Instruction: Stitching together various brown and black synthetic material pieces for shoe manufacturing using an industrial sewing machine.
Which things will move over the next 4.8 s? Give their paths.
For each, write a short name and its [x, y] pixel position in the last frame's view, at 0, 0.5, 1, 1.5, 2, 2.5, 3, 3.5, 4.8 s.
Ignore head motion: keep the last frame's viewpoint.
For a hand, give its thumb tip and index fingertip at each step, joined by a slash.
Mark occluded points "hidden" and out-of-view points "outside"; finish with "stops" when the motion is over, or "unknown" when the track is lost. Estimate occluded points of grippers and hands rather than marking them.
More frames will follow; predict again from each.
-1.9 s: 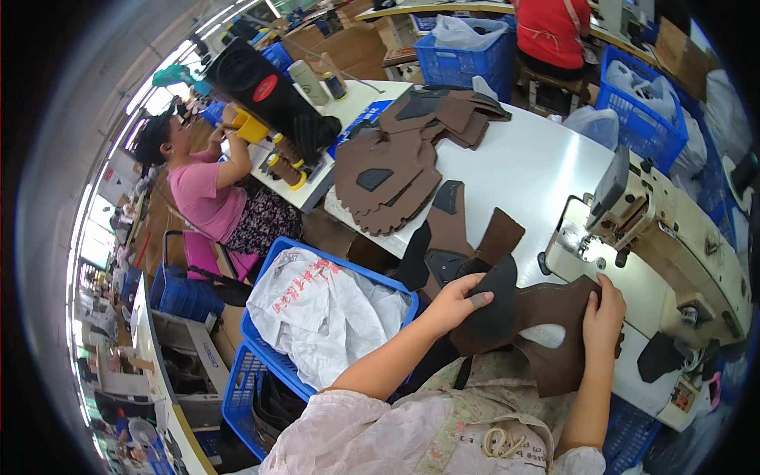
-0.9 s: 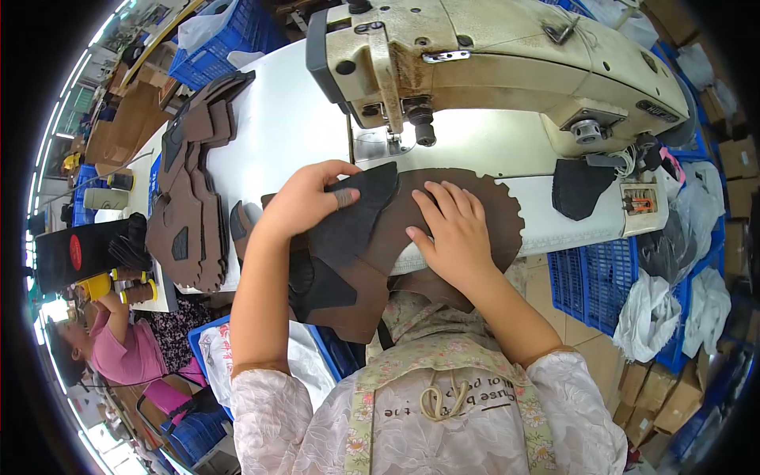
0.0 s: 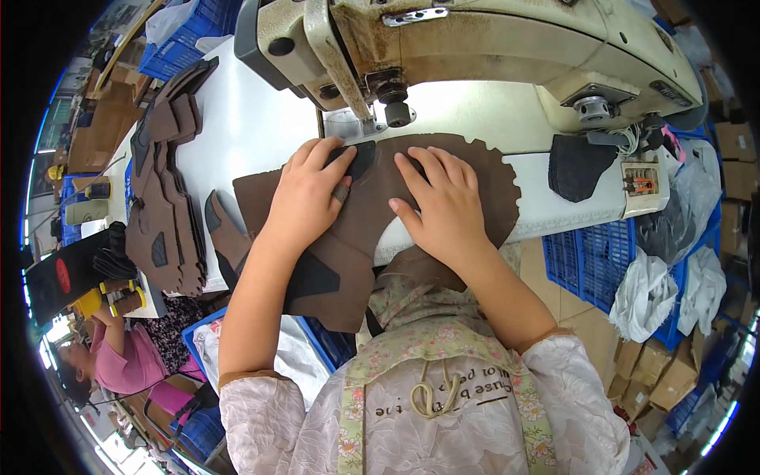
brown shoe upper with black trim: [362, 220] [363, 217] [364, 217] [362, 218] [362, 213] [358, 202] stops
black synthetic overlay piece: [332, 176] [329, 169] [327, 167] [327, 167] [323, 160] [320, 149] [319, 146] [319, 147] [321, 139]
left hand: [343, 180]/[351, 150] [338, 180]/[373, 137] [337, 181]/[369, 140] [354, 169]/[368, 140] [354, 164]/[368, 135] [344, 155]/[361, 126] [341, 146]/[356, 121] [346, 147]/[355, 125] [342, 152]/[364, 129]
right hand: [399, 203]/[405, 160] [400, 200]/[406, 157] [400, 198]/[405, 155] [400, 198]/[406, 155] [398, 189]/[403, 148] [393, 177]/[396, 136] [393, 168]/[397, 129] stops

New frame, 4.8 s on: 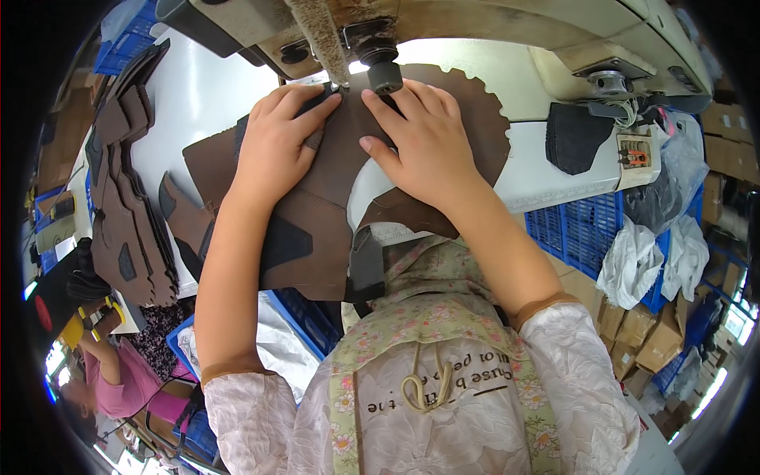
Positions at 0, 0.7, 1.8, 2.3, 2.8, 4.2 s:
brown shoe upper with black trim: [332, 176] [330, 176] [336, 174] [351, 172] [359, 167] [367, 152]
black synthetic overlay piece: [286, 114] [284, 114] [285, 116] [290, 117] [294, 116] [305, 114]
left hand: [312, 126]/[336, 98] [301, 133]/[327, 100] [283, 162]/[325, 116] [296, 160]/[332, 110] [319, 148]/[331, 109] [329, 158]/[341, 120]
right hand: [369, 141]/[373, 97] [371, 146]/[375, 100] [381, 133]/[378, 90] [387, 119]/[376, 80] [374, 130]/[375, 105] [387, 136]/[382, 102]

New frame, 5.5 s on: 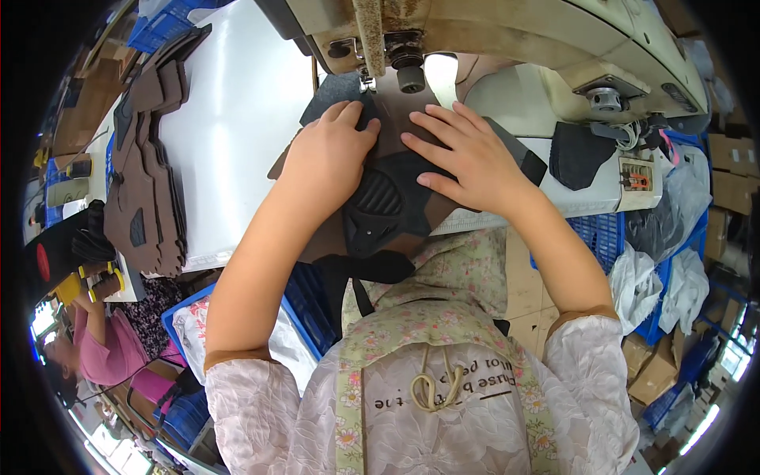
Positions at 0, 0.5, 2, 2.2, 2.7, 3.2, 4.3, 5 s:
brown shoe upper with black trim: [392, 137] [387, 136] [368, 118] [372, 114] [387, 127] [376, 128] [387, 128] [386, 125]
black synthetic overlay piece: [335, 104] [335, 100] [327, 87] [327, 89] [329, 94] [319, 94] [331, 96] [331, 88]
left hand: [347, 152]/[375, 121] [345, 141]/[367, 121] [325, 125]/[337, 104] [345, 135]/[343, 110] [393, 158]/[357, 123] [314, 175]/[348, 126] [326, 156]/[355, 125] [333, 144]/[357, 117]
right hand: [423, 178]/[408, 139] [409, 175]/[401, 135] [376, 149]/[388, 111] [381, 144]/[398, 104] [401, 137]/[408, 107] [395, 129]/[395, 96] [391, 148]/[397, 114] [378, 166]/[402, 114]

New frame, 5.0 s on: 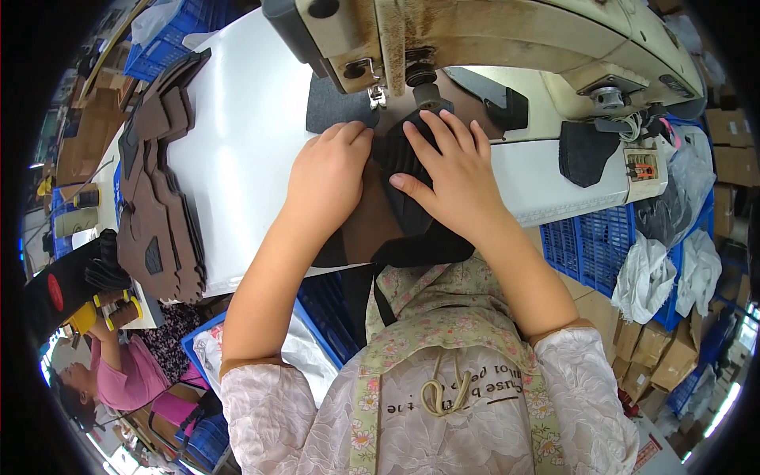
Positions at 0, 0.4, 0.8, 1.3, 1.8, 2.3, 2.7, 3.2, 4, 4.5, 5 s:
brown shoe upper with black trim: [398, 140] [392, 134] [388, 131] [390, 132] [411, 133] [414, 133] [414, 125] [395, 127] [395, 129] [393, 123] [390, 114]
black synthetic overlay piece: [340, 107] [338, 98] [336, 90] [334, 96] [332, 111] [328, 115] [327, 116] [331, 113] [335, 109] [335, 102] [332, 94]
left hand: [347, 162]/[368, 133] [348, 147]/[366, 120] [348, 139]/[368, 113] [359, 143]/[369, 118] [379, 153]/[372, 132] [381, 170]/[376, 126] [378, 181]/[375, 131] [346, 126]/[344, 100] [345, 119]/[342, 95] [346, 112]/[339, 85] [342, 96]/[338, 92]
right hand: [394, 181]/[413, 128] [396, 166]/[413, 118] [395, 157]/[413, 110] [395, 154]/[414, 113] [410, 139]/[421, 103] [418, 131]/[418, 98] [393, 162]/[386, 134] [393, 159]/[388, 143] [395, 160]/[388, 145] [398, 162]/[388, 143] [394, 152]/[382, 130]

